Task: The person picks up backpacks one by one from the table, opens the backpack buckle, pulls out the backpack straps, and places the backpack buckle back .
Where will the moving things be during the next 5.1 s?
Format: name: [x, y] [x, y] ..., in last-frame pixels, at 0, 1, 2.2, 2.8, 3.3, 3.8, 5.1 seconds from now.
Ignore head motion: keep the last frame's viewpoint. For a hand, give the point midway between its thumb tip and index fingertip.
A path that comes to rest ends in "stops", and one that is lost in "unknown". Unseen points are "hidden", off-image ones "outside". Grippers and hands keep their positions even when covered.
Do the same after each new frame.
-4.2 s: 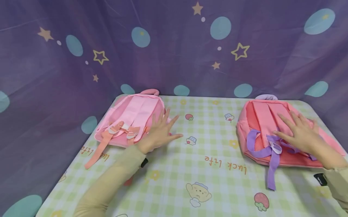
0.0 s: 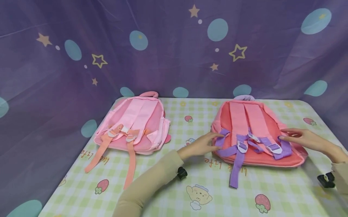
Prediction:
coral backpack with purple straps: [253, 131] [224, 130] [214, 129] stops
white plastic buckle clip: [252, 136] [252, 136] [252, 136] [252, 136] [252, 136] [209, 132] [210, 130]
left hand: [219, 142] [188, 139] [177, 134] [188, 131] [200, 131] [203, 131] [205, 130]
right hand: [278, 134] [245, 134] [240, 129] [227, 129] [213, 134] [209, 136] [209, 133]

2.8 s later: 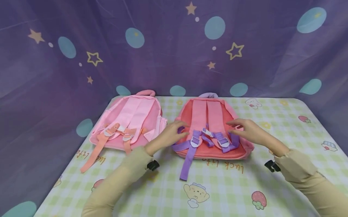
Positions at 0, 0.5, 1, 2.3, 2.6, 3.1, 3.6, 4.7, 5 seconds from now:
white plastic buckle clip: [206, 131] [206, 131] [207, 130] [207, 129] [208, 127] [207, 127] [206, 127] [197, 120] [194, 119]
left hand: [185, 129] [197, 130] [200, 129] [202, 129] [203, 128] [201, 128] [200, 128] [193, 122] [191, 121]
right hand: [224, 128] [211, 132] [207, 134] [206, 132] [206, 129] [206, 129] [208, 130] [212, 133] [211, 135]

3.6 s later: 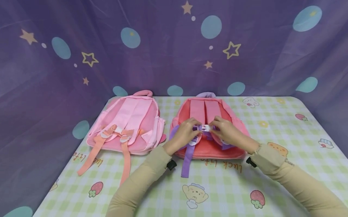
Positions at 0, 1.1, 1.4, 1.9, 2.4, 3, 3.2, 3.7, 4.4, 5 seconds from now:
white plastic buckle clip: [203, 128] [195, 122] [193, 121] [193, 120] [194, 122] [196, 123] [196, 124] [197, 125] stops
left hand: [198, 128] [190, 122] [189, 121] [189, 121] [190, 122] [192, 123] [192, 124] [192, 125] stops
right hand: [206, 129] [210, 133] [209, 135] [210, 135] [210, 129] [204, 126] [203, 126] [200, 127] stops

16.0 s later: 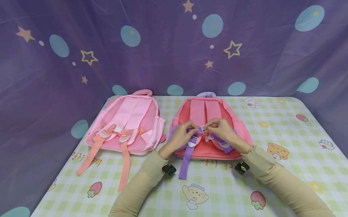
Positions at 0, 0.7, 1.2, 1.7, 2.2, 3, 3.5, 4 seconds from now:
left hand: [194, 130] [194, 134] [194, 140] [196, 145] [198, 147] [197, 131] stops

